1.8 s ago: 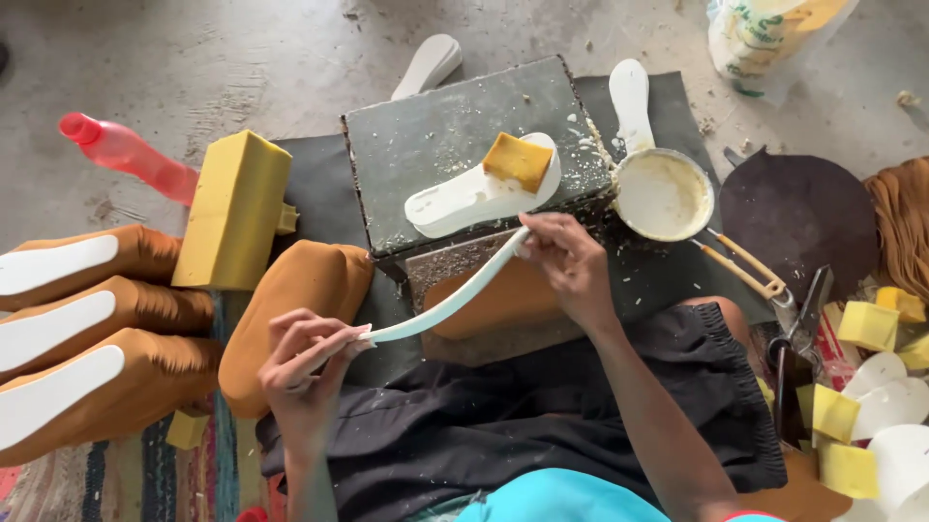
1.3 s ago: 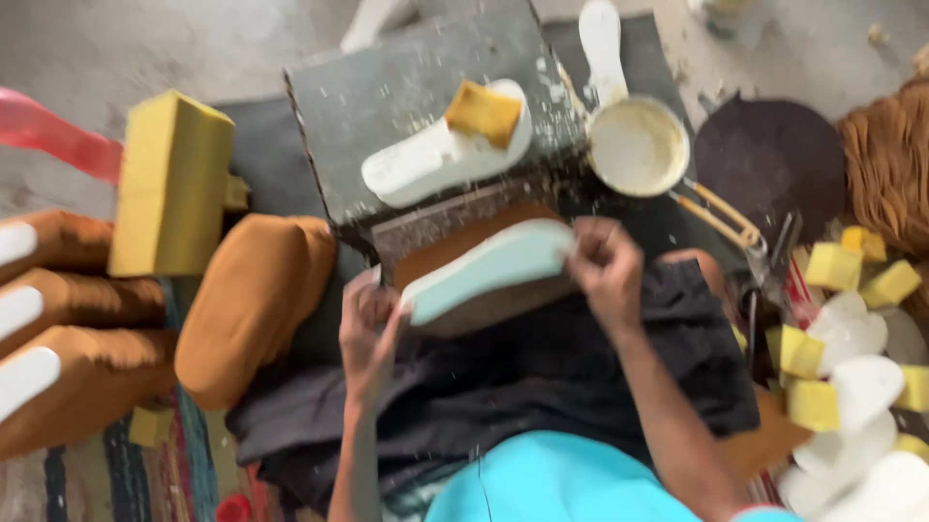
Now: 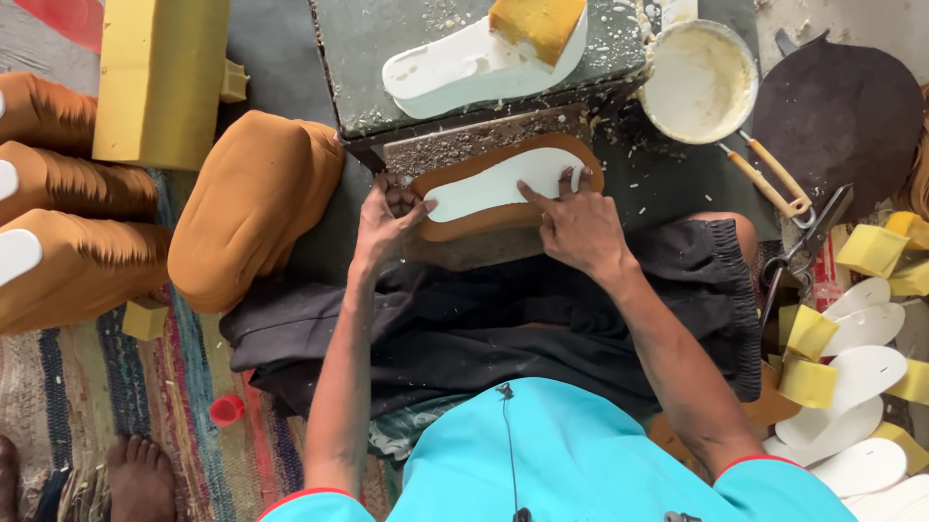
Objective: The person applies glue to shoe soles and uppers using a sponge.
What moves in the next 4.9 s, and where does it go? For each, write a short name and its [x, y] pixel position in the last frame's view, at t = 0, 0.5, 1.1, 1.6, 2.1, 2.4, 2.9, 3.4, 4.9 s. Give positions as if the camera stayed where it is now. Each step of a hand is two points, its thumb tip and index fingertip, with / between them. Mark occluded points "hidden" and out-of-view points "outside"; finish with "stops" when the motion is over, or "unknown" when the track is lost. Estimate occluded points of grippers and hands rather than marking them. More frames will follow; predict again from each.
white foam insole: [504, 186] [507, 176] [526, 187] [526, 187] hidden hidden hidden hidden hidden
brown oval fabric piece: [238, 207] [238, 207] [239, 181] [493, 275] [519, 192] [514, 179] [527, 195] stops
yellow-orange glue sponge: [536, 23] [536, 23] [536, 23] [536, 23] [536, 23] [536, 23] [536, 23] [536, 23] [688, 157]
white foam insole: [479, 55] [479, 55] [479, 55] [479, 55] [479, 55] [479, 55] [479, 55] [479, 55] outside
left hand: [431, 202]/[407, 182] [412, 192]/[427, 165] [277, 166]/[273, 158] [434, 316]/[441, 264] [421, 206]/[415, 184] [423, 199]/[412, 183] [570, 300]/[578, 294] [534, 267]/[534, 261] [250, 36]/[242, 24]
right hand: [550, 219]/[520, 178] [574, 200]/[564, 181] [633, 227]/[642, 217] [559, 252]/[559, 234] [590, 175]/[594, 166] [576, 171]/[591, 163] [668, 173]/[660, 191] [663, 174]/[663, 191] [693, 167]/[697, 144]

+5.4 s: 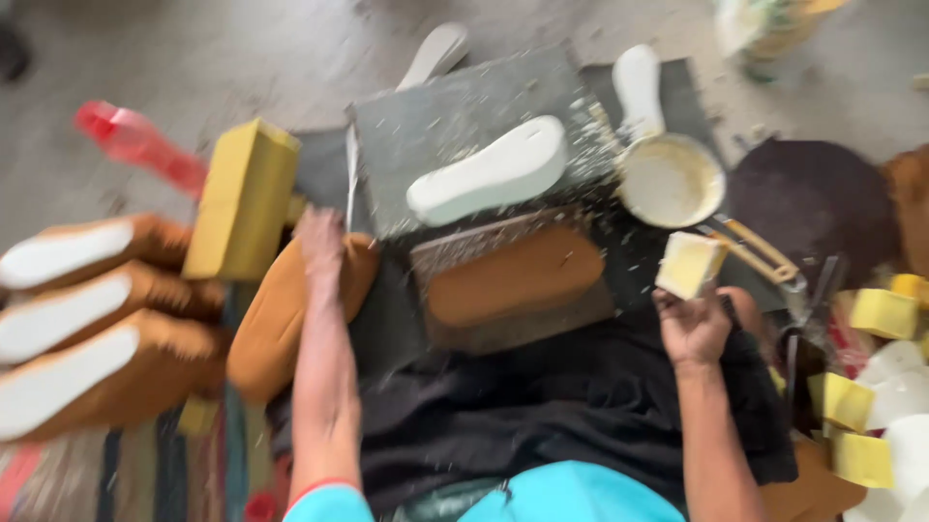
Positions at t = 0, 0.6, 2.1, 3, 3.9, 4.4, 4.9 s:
yellow-orange glue sponge: [690, 265] [679, 193] [435, 169] [624, 182] [526, 147] stops
white foam insole: [488, 168] [488, 168] [488, 168] [488, 168] [477, 323] [505, 317] [514, 278]
left hand: [323, 201]/[320, 198] [433, 224]/[432, 206] [537, 150]/[582, 97] [429, 221]/[427, 208] [392, 365]/[388, 346] [431, 352]/[413, 336] [438, 296]/[413, 274]
right hand: [711, 277]/[698, 253] [690, 199]/[699, 188] [471, 205]/[481, 176] [617, 191]/[633, 161] [566, 306]/[560, 286] [574, 312]/[586, 292] [582, 264]/[594, 246]

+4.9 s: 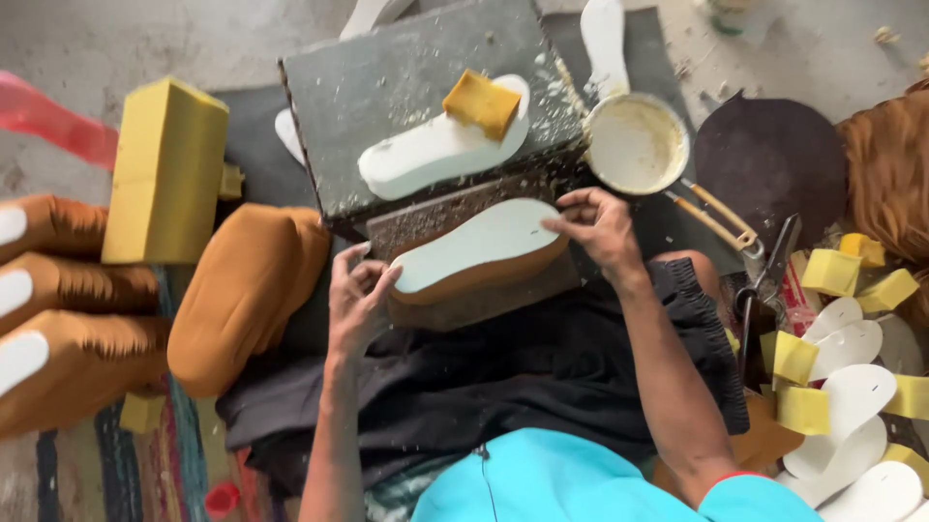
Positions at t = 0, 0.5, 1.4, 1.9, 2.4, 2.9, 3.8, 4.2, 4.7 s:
left hand: [398, 266]/[370, 244] [408, 257]/[386, 239] [410, 252]/[388, 239] [346, 339]/[323, 331] [343, 361]/[321, 353] [334, 366]/[317, 363] [290, 374]/[273, 367] [219, 424]/[195, 418] [295, 380]/[267, 376]
right hand: [548, 225]/[561, 204] [538, 240]/[534, 240] [501, 255]/[497, 226] [631, 235]/[622, 229] [593, 256]/[603, 249] [608, 250]/[619, 246] [613, 301]/[627, 297] [665, 338]/[675, 336] [620, 296]/[632, 291]

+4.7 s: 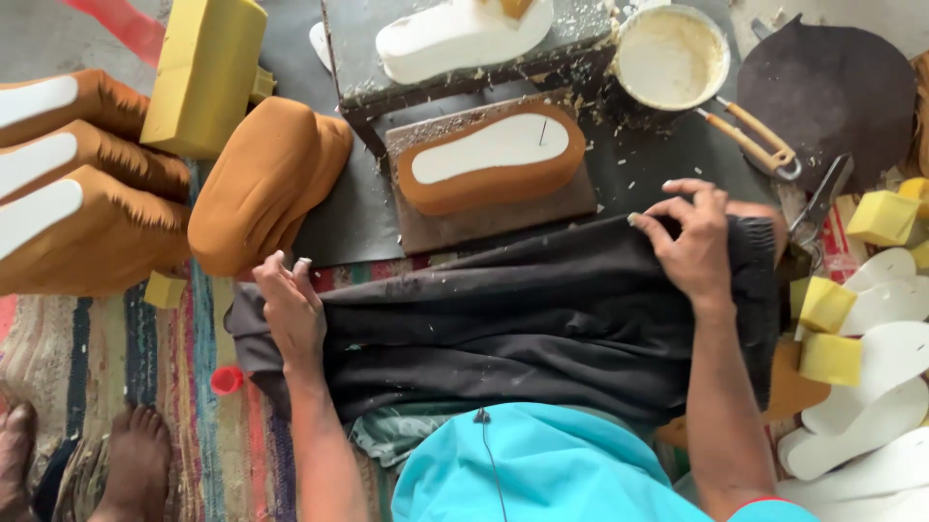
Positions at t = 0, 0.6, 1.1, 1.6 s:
left hand: [302, 265]/[278, 255] [380, 273]/[369, 248] [373, 275]/[351, 257] [407, 289]/[389, 268]
right hand: [637, 220]/[650, 216] [598, 207]/[608, 200] [602, 197]/[609, 186] [602, 189]/[609, 175]

